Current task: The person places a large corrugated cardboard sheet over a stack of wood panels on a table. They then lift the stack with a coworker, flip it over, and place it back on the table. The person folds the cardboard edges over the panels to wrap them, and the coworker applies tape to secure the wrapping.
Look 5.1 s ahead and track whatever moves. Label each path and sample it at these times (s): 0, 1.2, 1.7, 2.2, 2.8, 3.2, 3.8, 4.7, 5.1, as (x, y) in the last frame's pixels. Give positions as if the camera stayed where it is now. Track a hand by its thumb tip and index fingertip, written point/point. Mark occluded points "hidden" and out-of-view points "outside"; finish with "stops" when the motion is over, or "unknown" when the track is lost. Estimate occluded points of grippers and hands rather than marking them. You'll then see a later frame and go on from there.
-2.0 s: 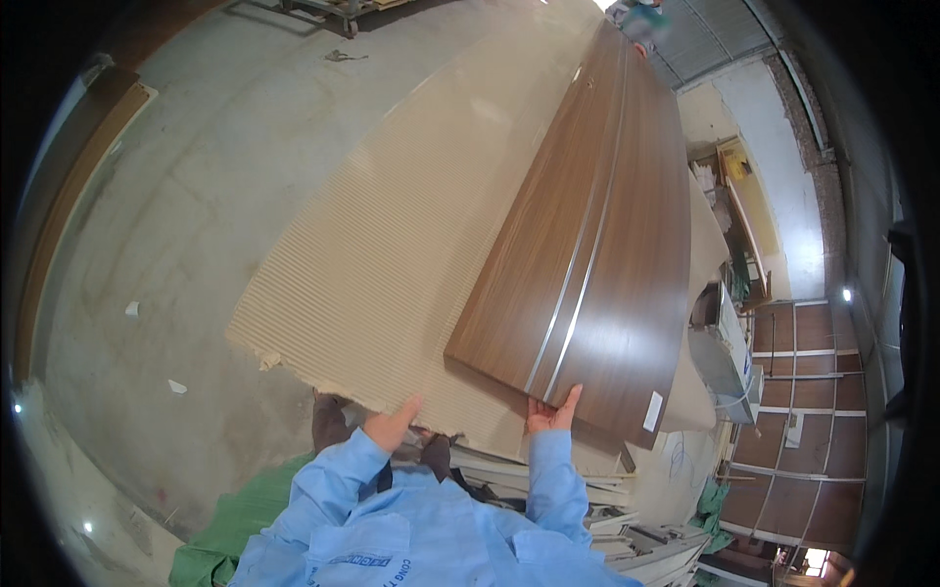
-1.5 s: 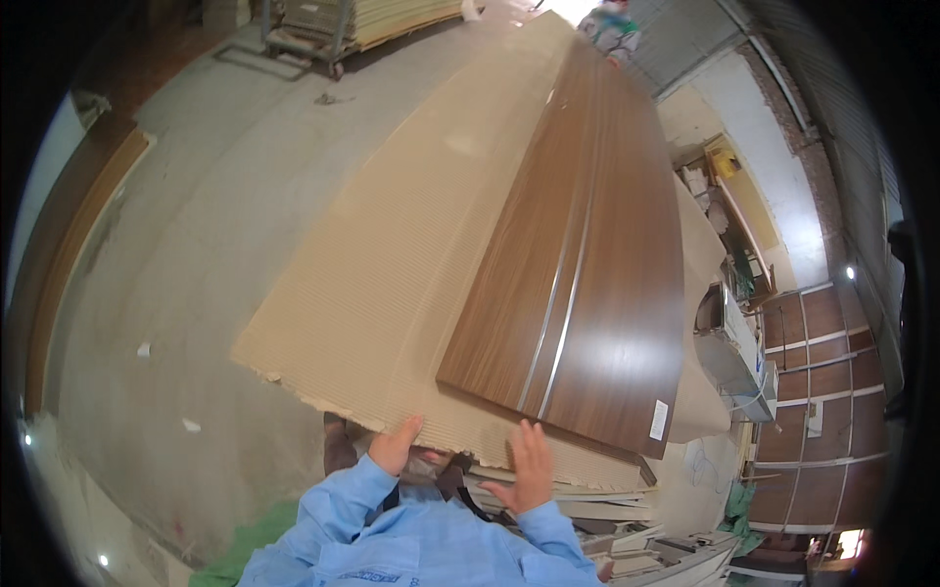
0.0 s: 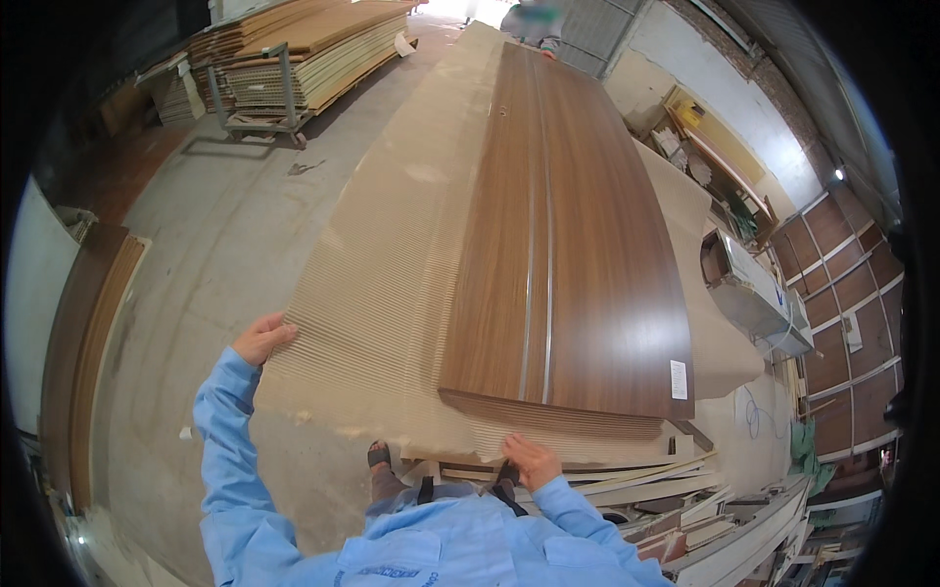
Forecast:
large corrugated cardboard sheet: (404, 213) (520, 172) (548, 203) (543, 217) (569, 220) (543, 227) (471, 207) (424, 200) (398, 237)
left hand: (296, 329)/(309, 317) (455, 327)/(450, 322) (511, 369)/(506, 364) (530, 286)/(524, 258) (547, 382)/(551, 346) (458, 404)/(460, 376) (316, 367)/(314, 361) (242, 360)/(240, 359) (303, 418)/(304, 412)
right hand: (520, 458)/(507, 444) (430, 442)/(447, 438) (567, 329)/(542, 365) (532, 357)/(526, 361) (556, 453)/(543, 444) (594, 441)/(571, 444) (604, 431)/(587, 437) (612, 413)/(601, 422) (620, 416)/(605, 423)

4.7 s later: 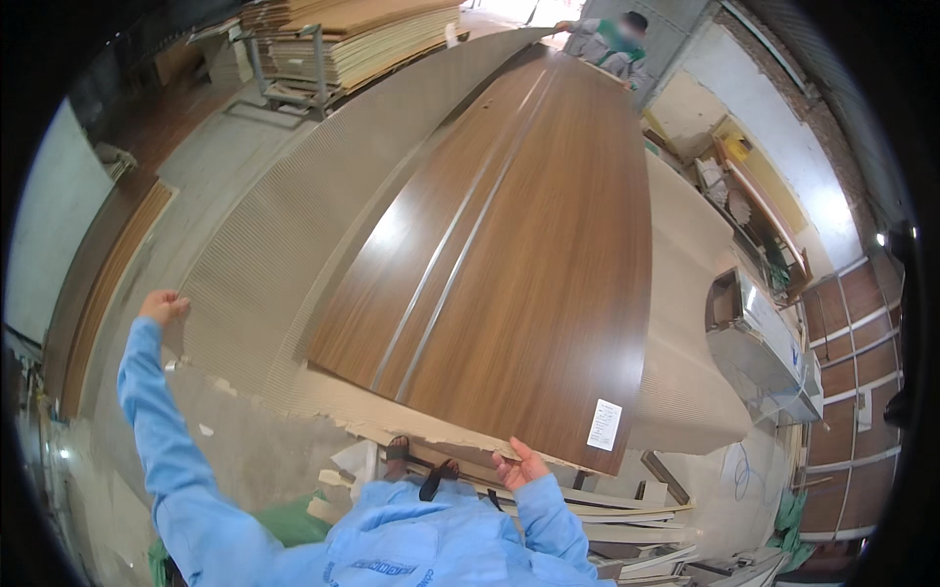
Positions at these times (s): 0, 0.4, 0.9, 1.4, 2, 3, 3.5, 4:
large corrugated cardboard sheet: (338, 183) (327, 216) (366, 171) (390, 144) (417, 130) (337, 206) (341, 198) (335, 207)
left hand: (186, 303)/(187, 302) (211, 357)/(224, 355) (324, 343)/(339, 362) (444, 425)/(442, 379) (441, 427)/(438, 378) (367, 432)/(373, 435) (379, 441)/(388, 444) (382, 437)/(394, 444)
right hand: (516, 439)/(502, 445) (523, 445)/(503, 447) (517, 438)/(497, 442) (521, 431)/(492, 434) (518, 444)/(502, 443) (502, 481)/(476, 490) (511, 422)/(493, 422) (526, 414)/(512, 413)

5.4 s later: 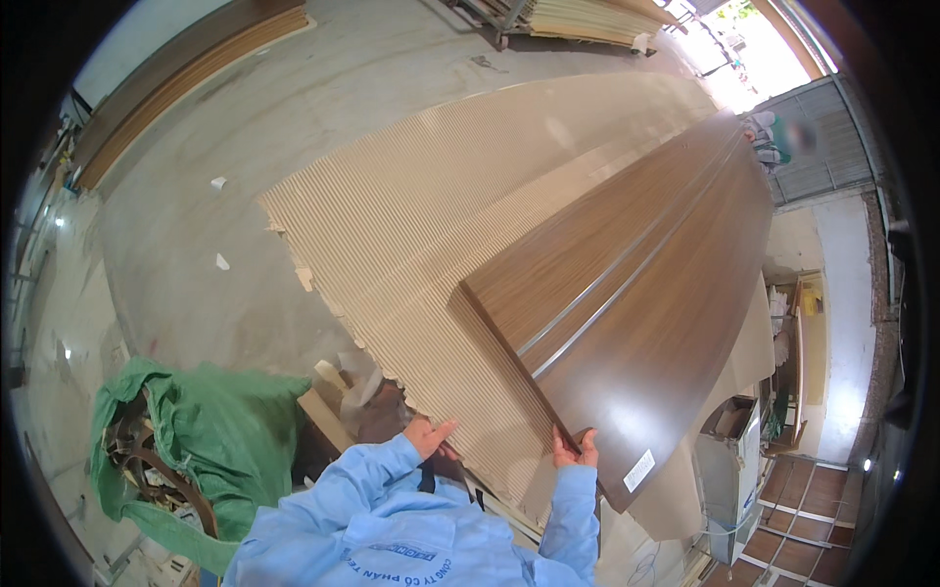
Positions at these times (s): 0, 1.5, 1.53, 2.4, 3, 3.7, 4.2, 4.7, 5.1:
brown wooden door panel with silver strips: (661, 279) (675, 251) stops
large corrugated cardboard sheet: (485, 183) (610, 135) (621, 129) (590, 127) (572, 138) (607, 124) (632, 126) (629, 131) (604, 140)
left hand: (454, 422)/(458, 431) (570, 354)/(576, 356) (570, 379)/(580, 374) (549, 402)/(540, 399) (578, 408)/(549, 415) (554, 398)/(535, 397) (549, 384)/(536, 381) stops
right hand: (597, 429)/(581, 425) (620, 419)/(626, 418) (619, 419)/(625, 417) (629, 409)/(631, 410) (629, 411)/(648, 400) (605, 429)/(629, 418) (626, 463)/(632, 466) (621, 461)/(619, 464) (631, 471)/(621, 471)

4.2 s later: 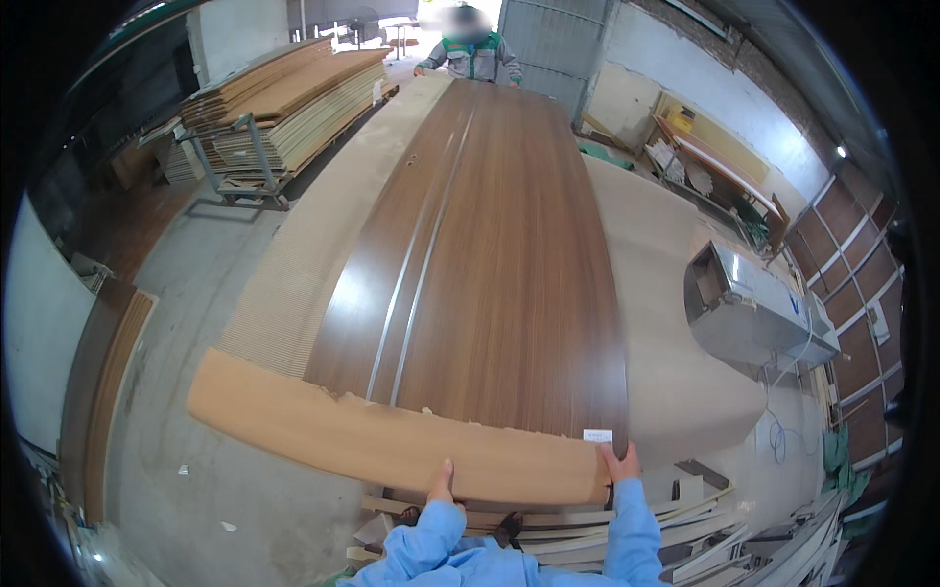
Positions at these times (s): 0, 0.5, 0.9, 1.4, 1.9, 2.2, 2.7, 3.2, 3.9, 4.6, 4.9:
brown wooden door panel with silver strips: (485, 235) (485, 235) (485, 235) (485, 235) (485, 235) (469, 292) (440, 297) (365, 335) (400, 302) (447, 297) (447, 297)
large corrugated cardboard sheet: (323, 220) (326, 225) (320, 251) (290, 291) (285, 365) (278, 373) (267, 372) (260, 373) (251, 387) (268, 356) (265, 375)
left hand: (447, 463)/(448, 463) (444, 459)/(444, 463) (449, 458)/(450, 461) (416, 468)/(425, 463) (387, 541)/(382, 528) (384, 548)/(384, 541) (378, 547)/(380, 539) (372, 546)/(372, 536) (370, 545)/(367, 529) (363, 549)/(365, 541) (362, 545)/(362, 536)
right hand: (603, 449)/(621, 441) (609, 445)/(616, 444) (621, 446)/(620, 450) (449, 449)/(451, 405) (432, 552)/(430, 539) (507, 455)/(506, 457) (501, 449)/(502, 452) (420, 554)/(407, 512) (293, 418)/(299, 414) (447, 576)/(433, 531) (503, 571)/(478, 545)

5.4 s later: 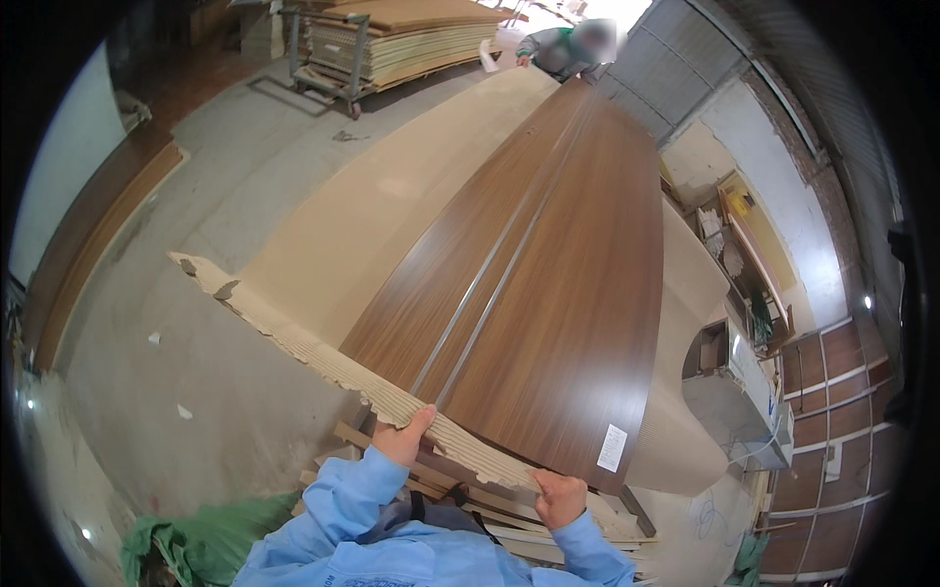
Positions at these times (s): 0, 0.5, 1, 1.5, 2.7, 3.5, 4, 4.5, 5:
brown wooden door panel with silver strips: (546, 264) (546, 264) (546, 264) (546, 264) (592, 266) (586, 254) (592, 256) (605, 262) (609, 263)
large corrugated cardboard sheet: (374, 213) (430, 157) (430, 159) (433, 159) (446, 381) (431, 369) (449, 371) (471, 385) (482, 384)
large corrugated cardboard sheet: (687, 301) (687, 301) (687, 301) (687, 301) (655, 410) (701, 430) (699, 440) (717, 433) (709, 449)
left hand: (430, 410)/(426, 408) (455, 440)/(458, 444) (455, 401)/(441, 402) (453, 406)/(445, 403) (439, 390)/(424, 380) (410, 371)/(413, 365) (427, 377)/(428, 375) (456, 400)/(450, 394) (466, 391)/(461, 390)
right hand: (540, 495)/(528, 476) (557, 424)/(544, 412) (596, 359)/(619, 333) (539, 479)/(516, 489) (592, 485)/(584, 475) (576, 531)/(573, 526) (540, 552)/(538, 546) (555, 555)/(556, 550) (572, 550)/(571, 543)

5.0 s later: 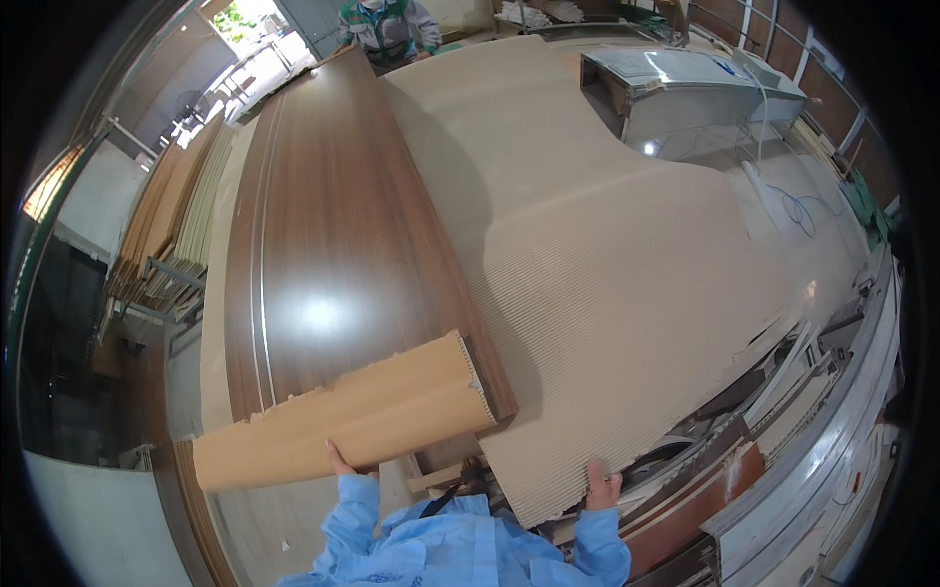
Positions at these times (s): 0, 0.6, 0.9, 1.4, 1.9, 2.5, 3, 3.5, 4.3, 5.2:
brown wooden door panel with silver strips: (331, 220) (347, 225) (342, 219) (353, 213) (351, 216) (351, 207) (342, 213) stops
large corrugated cardboard sheet: (595, 235) (586, 265) (584, 243) (597, 240) (601, 246) (603, 246) (594, 246) (600, 240) (597, 230) (603, 239)
left hand: (324, 443)/(343, 434) (357, 446)/(377, 438) (367, 431)/(384, 429) stops
right hand: (589, 470)/(593, 457) (563, 493)/(565, 484) (559, 498)/(558, 496) (563, 491)/(565, 484) (564, 484)/(565, 478) (545, 497)/(548, 488) stops

